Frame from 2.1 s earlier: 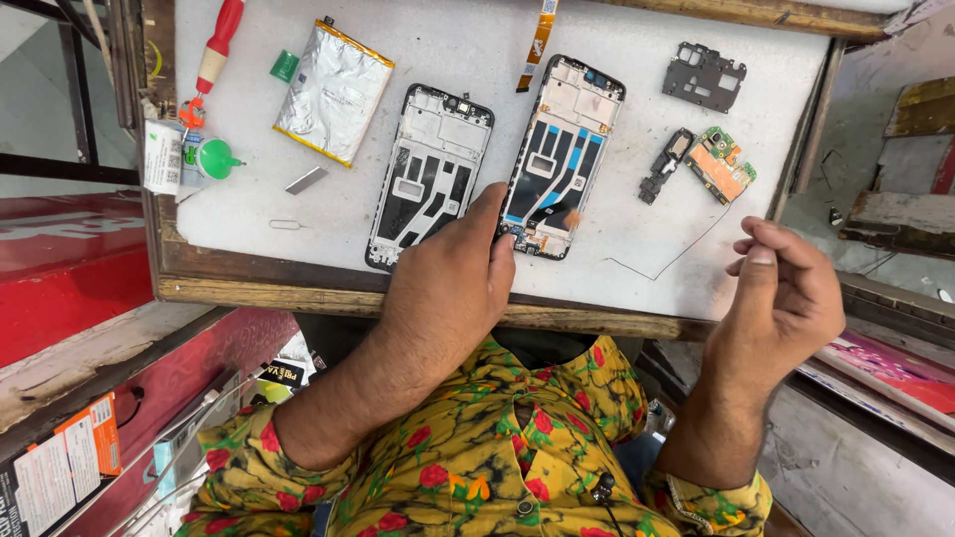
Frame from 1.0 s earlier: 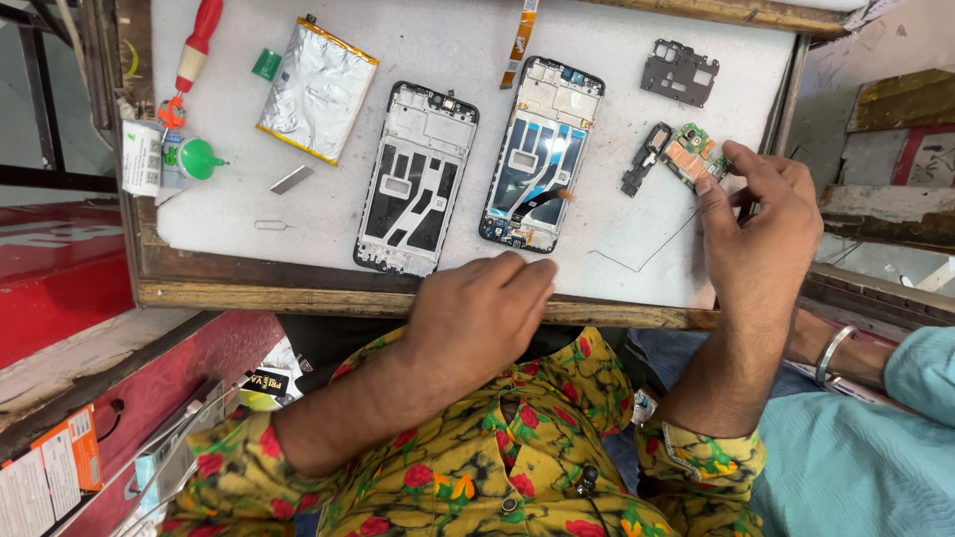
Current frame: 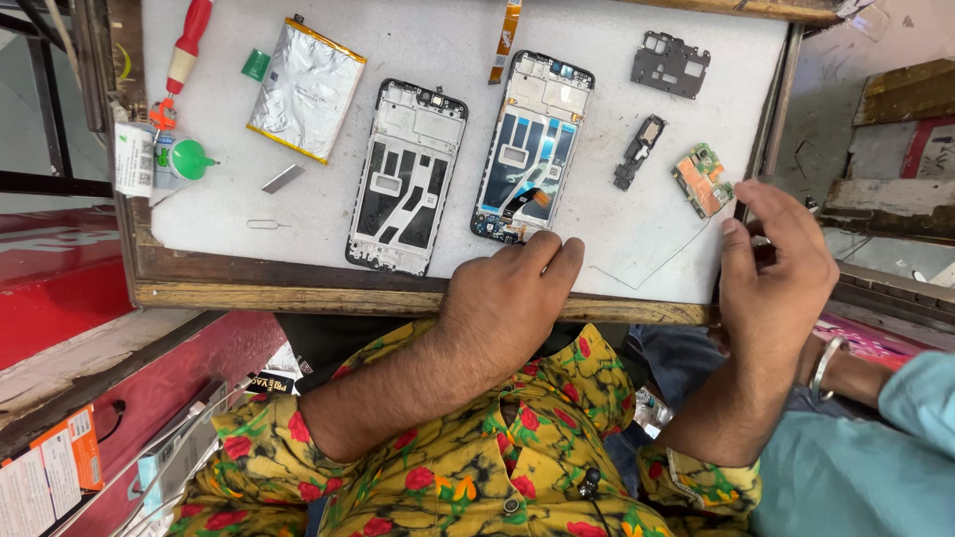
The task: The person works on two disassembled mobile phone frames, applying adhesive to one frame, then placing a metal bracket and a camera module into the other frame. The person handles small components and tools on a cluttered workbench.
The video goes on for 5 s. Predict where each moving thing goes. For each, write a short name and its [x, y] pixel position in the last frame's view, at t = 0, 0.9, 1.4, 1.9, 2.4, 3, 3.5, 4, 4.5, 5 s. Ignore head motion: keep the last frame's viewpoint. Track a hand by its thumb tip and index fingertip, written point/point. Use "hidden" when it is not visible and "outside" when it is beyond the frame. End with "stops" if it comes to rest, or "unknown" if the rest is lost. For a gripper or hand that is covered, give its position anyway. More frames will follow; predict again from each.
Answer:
thin antenna cable: [660, 267] [660, 267] [674, 267] [675, 243] [680, 237] [597, 242] [614, 211] [614, 187] [607, 184] [607, 184]
left hand: [553, 284]/[568, 243] [576, 283]/[574, 276] [620, 267]/[611, 254] [619, 269]/[615, 255] [621, 263]/[615, 250] [507, 295]/[501, 282] [458, 261]/[452, 242] [456, 254]/[452, 233] [463, 256]/[466, 223] [466, 257]/[472, 219]
right hand: [735, 226]/[742, 195] [711, 232]/[712, 200] [703, 228]/[727, 193] [735, 195]/[741, 207] [744, 188]/[750, 202] [580, 282]/[562, 269] [558, 250]/[552, 254] [555, 226]/[552, 233] [543, 224]/[541, 233] [546, 224]/[544, 232]

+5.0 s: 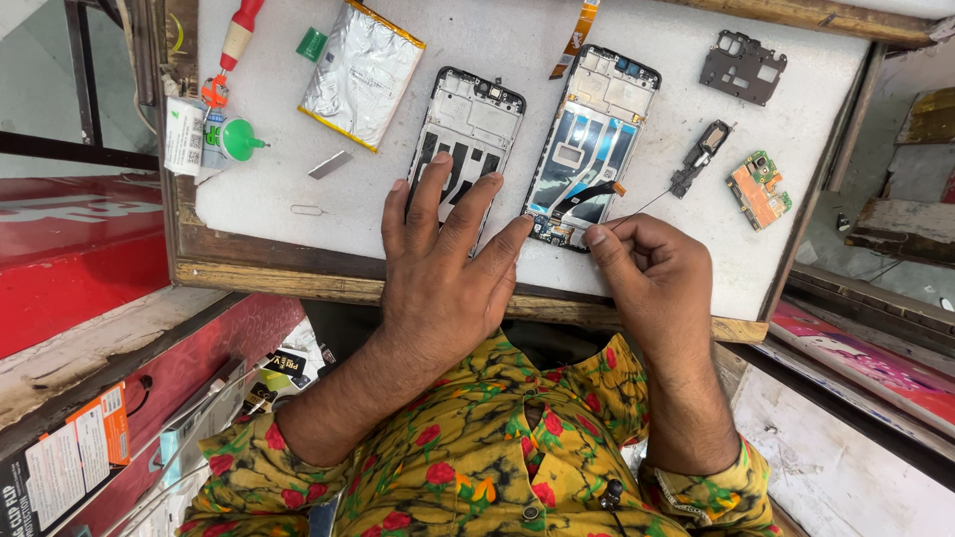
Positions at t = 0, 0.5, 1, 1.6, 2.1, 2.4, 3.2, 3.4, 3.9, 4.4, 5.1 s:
thin antenna cable: [660, 197] [659, 197] [657, 194] [677, 209] [672, 224] [671, 216] [678, 216] [669, 209] [660, 197] stops
left hand: [511, 260]/[522, 223] [518, 267]/[530, 222] [520, 267]/[536, 221] [553, 217]/[560, 187] [548, 248]/[539, 237] [547, 249]/[534, 237] [563, 221]/[559, 211] [573, 183]/[577, 169] [498, 236]/[501, 201] [508, 261]/[520, 217] [517, 241]/[522, 208]
right hand: [595, 233]/[591, 241] [593, 232]/[590, 240] [590, 231]/[588, 239] [592, 246]/[595, 247] [587, 258]/[591, 256] [589, 259]/[590, 253] [604, 251]/[597, 254] [604, 243]/[600, 251] [600, 230]/[595, 234] stops

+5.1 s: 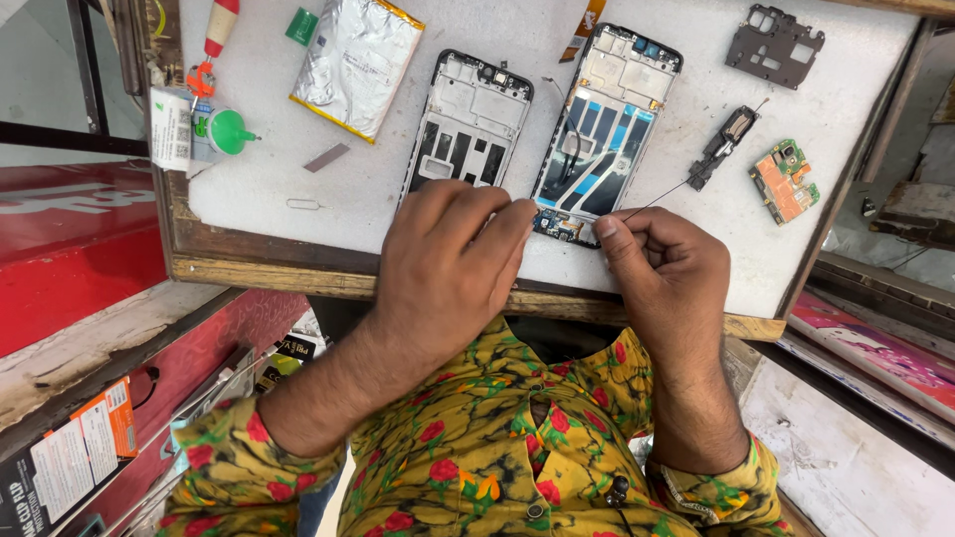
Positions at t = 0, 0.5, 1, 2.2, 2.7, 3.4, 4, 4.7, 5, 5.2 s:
left hand: [524, 241]/[530, 207] [547, 217]/[538, 206] [551, 218]/[535, 204] [553, 212]/[538, 201] [553, 214]/[535, 201] [552, 212]/[533, 204] [540, 210]/[535, 202] [547, 205]/[549, 194] [534, 205]/[533, 193] [534, 201]/[535, 192]

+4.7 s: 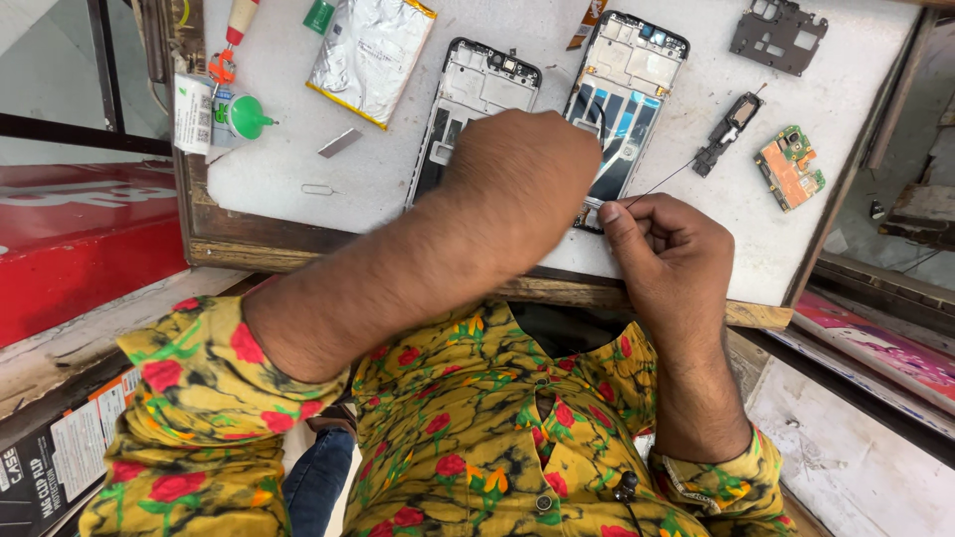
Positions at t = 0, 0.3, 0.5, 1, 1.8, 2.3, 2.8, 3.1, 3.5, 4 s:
left hand: [549, 188]/[551, 178] [536, 188]/[535, 177] [535, 184]/[537, 176] [528, 223]/[544, 193] [549, 206]/[542, 186] [554, 199]/[533, 183] [554, 194]/[535, 186] [556, 196]/[534, 186] [555, 201]/[533, 188] [537, 197]/[537, 184]

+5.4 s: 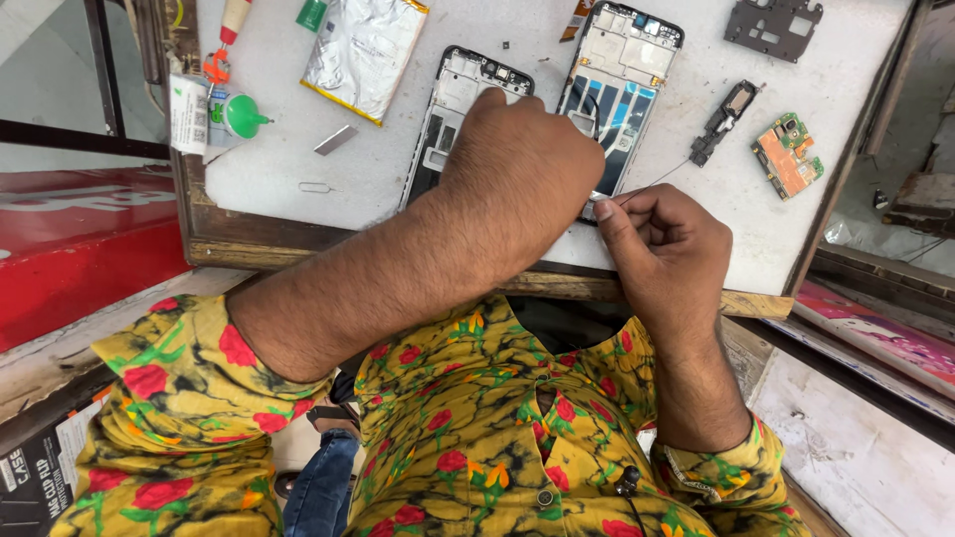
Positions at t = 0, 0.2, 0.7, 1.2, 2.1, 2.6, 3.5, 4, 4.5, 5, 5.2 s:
thin antenna cable: [677, 167] [680, 169] [673, 143] [663, 140] [664, 136] [667, 138] [661, 145] [661, 145] [636, 148] [634, 144] [639, 138]
left hand: [555, 197]/[551, 185] [556, 200]/[555, 191] [547, 224]/[559, 186] [547, 223]/[556, 183] [566, 218]/[572, 183] [568, 213]/[574, 184] [568, 239]/[578, 201] [580, 234]/[592, 198] [592, 244]/[598, 200] stops
right hand: [602, 206]/[611, 214] [605, 207]/[613, 213] [609, 200]/[618, 204] [625, 221]/[637, 197] [601, 228]/[615, 189] [596, 226]/[608, 190] [625, 248]/[635, 215] [616, 258]/[625, 211] [620, 251]/[620, 202] [629, 251]/[618, 192] [636, 232]/[627, 169]

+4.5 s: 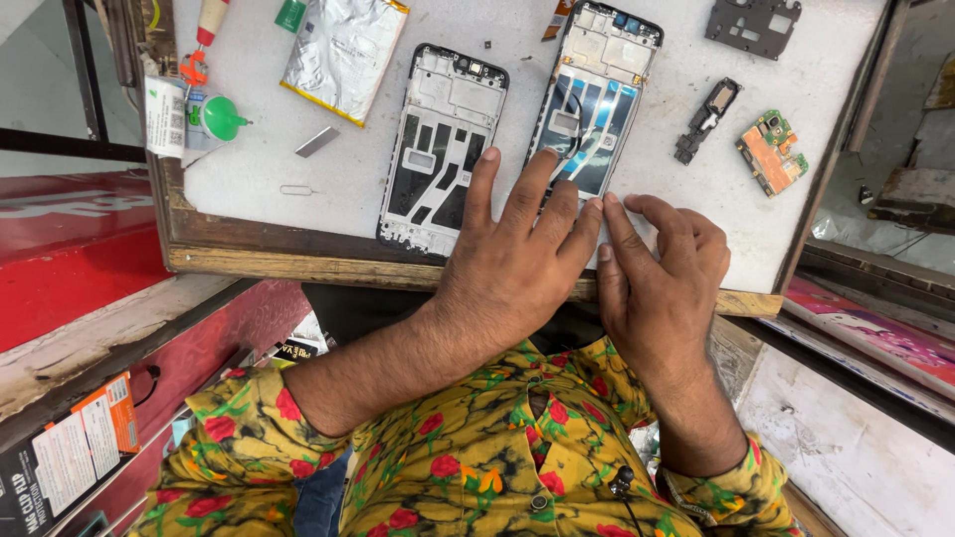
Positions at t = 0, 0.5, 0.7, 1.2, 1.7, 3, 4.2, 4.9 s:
white and black phone frame: [443, 151] [443, 151] [443, 151] [443, 151] [443, 151] [435, 127] stops
narrow black speaker module: [706, 121] [706, 121] [706, 121] [706, 121] [706, 121] [706, 121] [706, 121] [693, 155]
left hand: [579, 247]/[586, 202] [576, 252]/[585, 203] [576, 253]/[585, 207] [575, 250]/[584, 206] [460, 220]/[455, 183] [509, 242]/[506, 197] [458, 221]/[453, 178] [421, 232]/[420, 209]
right hand: [608, 253]/[607, 204] [617, 253]/[606, 194] [624, 234]/[614, 171] [639, 182]/[641, 100] [665, 311]/[666, 290] [536, 247]/[538, 200] [598, 237]/[594, 208] [676, 180]/[712, 109]

